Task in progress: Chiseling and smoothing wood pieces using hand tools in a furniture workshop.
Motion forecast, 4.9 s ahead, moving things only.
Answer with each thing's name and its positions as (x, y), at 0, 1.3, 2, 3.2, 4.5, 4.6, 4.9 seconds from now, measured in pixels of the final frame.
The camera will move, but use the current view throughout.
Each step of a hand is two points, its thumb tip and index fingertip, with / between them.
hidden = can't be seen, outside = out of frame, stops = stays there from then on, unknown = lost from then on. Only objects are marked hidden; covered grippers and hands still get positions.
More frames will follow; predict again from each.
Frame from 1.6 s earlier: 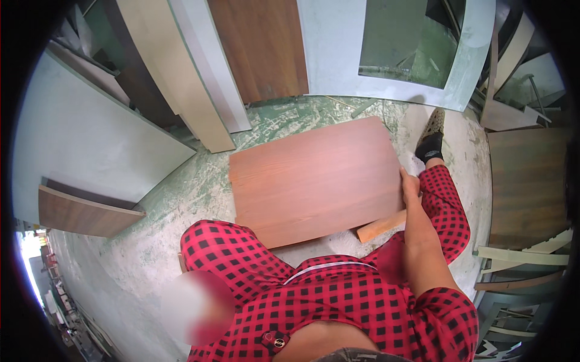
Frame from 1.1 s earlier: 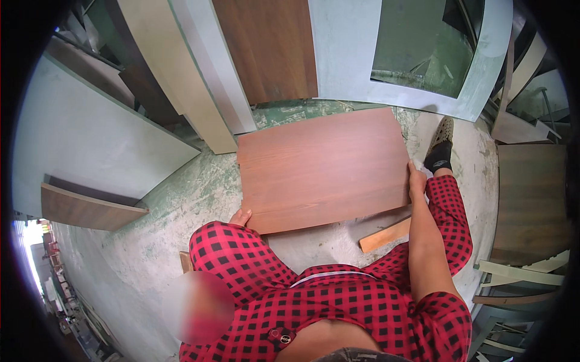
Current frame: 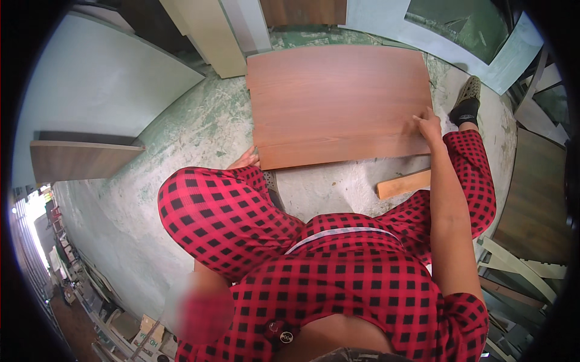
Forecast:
notched wooden workpiece: (182, 208) (182, 208) (198, 205) (47, 96) (350, 118) stops
wooden-handled chisel: hidden (229, 207) (235, 202) (97, 169) (401, 108) (402, 108) (378, 107)
left hand: (264, 157)/(262, 146) (210, 217)/(201, 219) (222, 207)/(222, 219) (79, 157)/(74, 141) (309, 108)/(299, 99) (308, 105)/(296, 94) (355, 115)/(354, 86)
right hand: (413, 116)/(427, 107) (367, 124)/(376, 129) (364, 145)/(369, 141) (326, 142)/(329, 110) (419, 118)/(427, 111) (416, 118)/(425, 111) (383, 115)/(395, 107)

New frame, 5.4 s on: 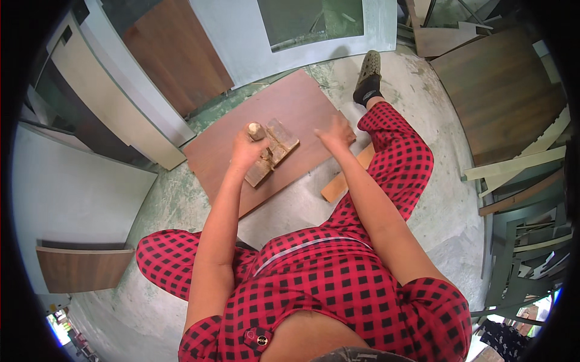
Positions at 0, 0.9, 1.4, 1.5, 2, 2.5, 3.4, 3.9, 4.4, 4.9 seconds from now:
wooden-handled chisel: (258, 140) (262, 140) (243, 144) (240, 146) (225, 145) (229, 138) (227, 134) (238, 127) stops
long orange wooden block: (348, 176) (345, 170) (312, 154) (307, 150) (307, 146) (298, 134) (227, 134) (236, 124) (220, 119) (227, 119)
left hand: (267, 140)/(261, 131) (268, 140)/(264, 132) (250, 143)/(245, 138) (247, 147)/(242, 141) (230, 143)/(224, 135) (234, 138)/(228, 128) (240, 131)/(230, 122) (247, 127)/(240, 115) stops
right hand: (314, 133)/(336, 117) (341, 161)/(365, 151) (314, 161)/(314, 133) (309, 160)/(309, 132) (313, 178)/(323, 142) (299, 151)/(306, 146) (278, 163)/(274, 121) (296, 154)/(285, 117) (290, 150)/(282, 110) (295, 152)/(288, 109)

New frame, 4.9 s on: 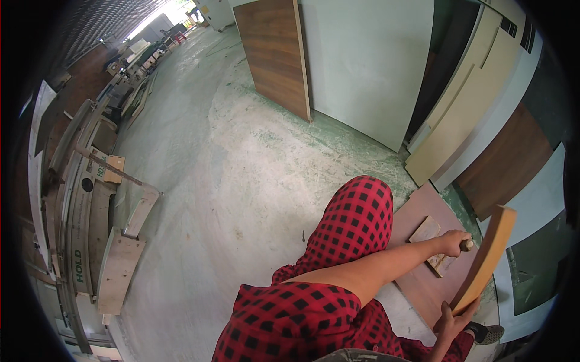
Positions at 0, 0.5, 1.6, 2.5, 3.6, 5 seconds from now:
wooden-handled chisel: (455, 245) (455, 246) (450, 229) (460, 246) (452, 240) (457, 241)
long orange wooden block: (484, 262) (473, 266) (477, 264) (489, 270) (466, 258) (479, 261)
left hand: (457, 252)/(464, 244) (457, 254)/(465, 247) (453, 237)/(460, 223) (459, 259)/(471, 248) (458, 249)/(465, 241) (459, 251)/(465, 240)

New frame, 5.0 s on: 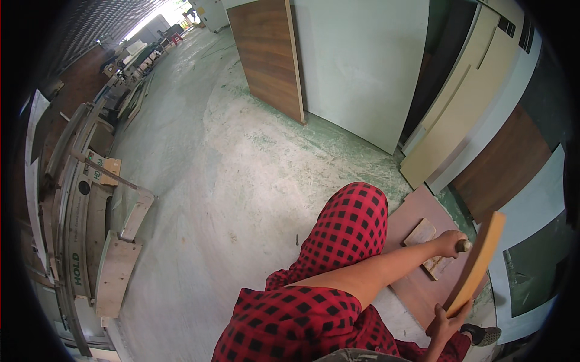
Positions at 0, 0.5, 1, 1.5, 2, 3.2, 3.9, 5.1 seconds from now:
wooden-handled chisel: (453, 246) (450, 239) (444, 233) (444, 248) (447, 232) (446, 239) stops
long orange wooden block: (475, 267) (483, 258) (473, 263) (466, 263) (473, 263) (462, 260) (469, 259) (473, 257)
left hand: (455, 256)/(461, 245) (450, 250)/(462, 238) (447, 242)/(451, 233) (447, 250)/(451, 245) (449, 238)/(451, 231) (452, 247)/(458, 238) stops

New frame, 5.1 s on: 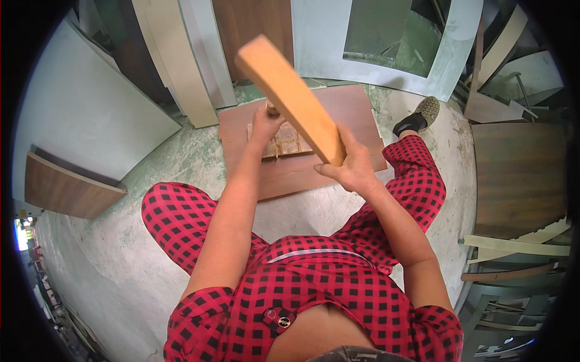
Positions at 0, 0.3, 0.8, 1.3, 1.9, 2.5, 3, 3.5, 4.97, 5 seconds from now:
wooden-handled chisel: (273, 118) (272, 123) (267, 125) (239, 140) (269, 123) (274, 121) stops
long orange wooden block: (295, 103) (295, 119) (298, 116) (297, 116) (295, 110) (304, 122) (302, 121) (302, 120) (303, 116) (303, 112)
left hand: (287, 114)/(282, 108) (286, 113)/(283, 110) (289, 138)/(291, 129) outside (157, 182)/(165, 223) (292, 124)/(278, 105) (290, 119)/(283, 111) (289, 119)/(282, 114) (290, 126)/(281, 110) (290, 126)/(280, 110)
right hand: (320, 166)/(334, 122) (326, 171)/(333, 135) (330, 167)/(336, 131) (330, 167)/(335, 135) (328, 166)/(334, 127) (331, 169)/(338, 131) (328, 170)/(337, 134) (325, 168)/(336, 132) (322, 163)/(335, 123) (323, 163)/(336, 123)

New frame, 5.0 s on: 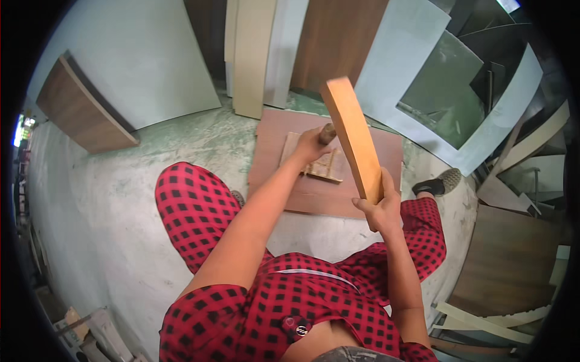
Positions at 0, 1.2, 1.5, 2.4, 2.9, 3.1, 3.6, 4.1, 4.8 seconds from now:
wooden-handled chisel: (322, 141) (318, 138) (325, 138) (325, 140) (324, 141) (313, 132) (323, 140) (322, 139) (319, 137)
left hand: (333, 150)/(330, 131) (332, 139)/(328, 132) (339, 142)/(334, 131) (340, 147)/(335, 135) (340, 143)/(334, 135) (324, 133)/(320, 130) (338, 142)/(335, 134) (335, 146)/(333, 134) (330, 140)/(328, 132)
right hand: (357, 200)/(381, 168) (352, 203)/(371, 174) (355, 198)/(383, 166) (357, 204)/(378, 172) (355, 204)/(374, 171) (353, 201)/(373, 170) (355, 199)/(378, 166) (355, 201)/(377, 168) (351, 201)/(371, 171)

